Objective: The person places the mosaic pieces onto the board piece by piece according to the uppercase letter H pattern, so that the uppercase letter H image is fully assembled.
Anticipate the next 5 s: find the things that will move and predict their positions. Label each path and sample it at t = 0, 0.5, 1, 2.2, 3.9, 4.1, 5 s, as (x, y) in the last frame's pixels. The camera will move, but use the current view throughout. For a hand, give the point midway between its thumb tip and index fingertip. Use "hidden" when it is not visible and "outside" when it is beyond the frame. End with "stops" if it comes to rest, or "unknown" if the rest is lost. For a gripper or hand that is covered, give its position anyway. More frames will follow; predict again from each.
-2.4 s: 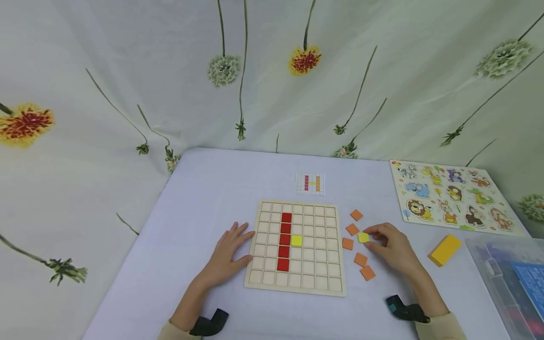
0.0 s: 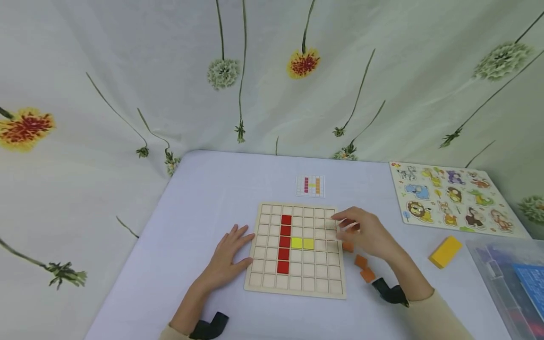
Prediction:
orange square tile: (356, 217) (356, 217) (356, 217) (360, 214) (319, 223) stops
right hand: (324, 226) (348, 207) (346, 214) (351, 214) (312, 222) (323, 215) (342, 228)

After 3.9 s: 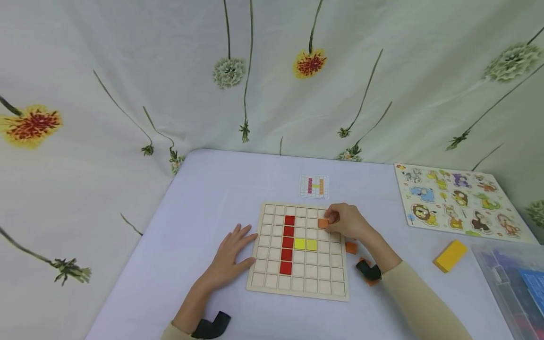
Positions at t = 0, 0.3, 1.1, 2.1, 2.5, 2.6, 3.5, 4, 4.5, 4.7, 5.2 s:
orange square tile: (356, 233) (356, 233) (356, 233) (356, 234) (360, 228) (362, 227) (324, 233) stops
right hand: (315, 223) (327, 216) (345, 229) (346, 232) (350, 228) (351, 227) (315, 234) (317, 232) (344, 233) (347, 238) (341, 248)

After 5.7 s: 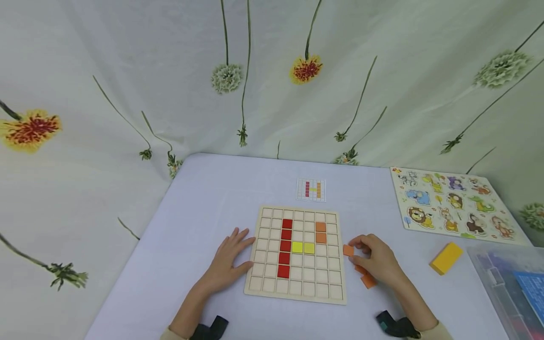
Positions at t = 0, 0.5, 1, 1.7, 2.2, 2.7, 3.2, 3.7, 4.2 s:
orange square tile: (348, 250) (355, 244) (337, 242) (321, 249) stops
right hand: (339, 251) (344, 246) (329, 243) (313, 250) (315, 246) (351, 248) (350, 260) stops

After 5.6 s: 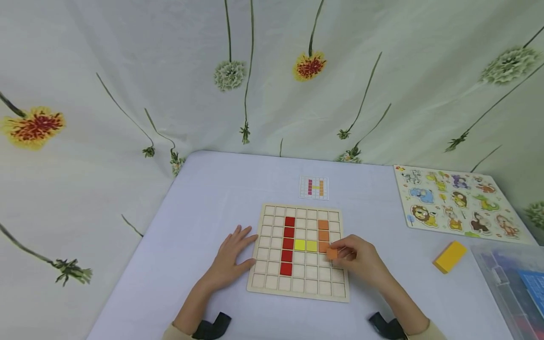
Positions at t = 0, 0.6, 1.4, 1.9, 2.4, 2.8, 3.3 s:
orange square tile: (371, 280) (371, 280) (371, 280) (371, 280) (373, 277) (376, 269) (366, 261)
right hand: (321, 254) (315, 260) (357, 260) (356, 274) (362, 276) (364, 269) (356, 261)

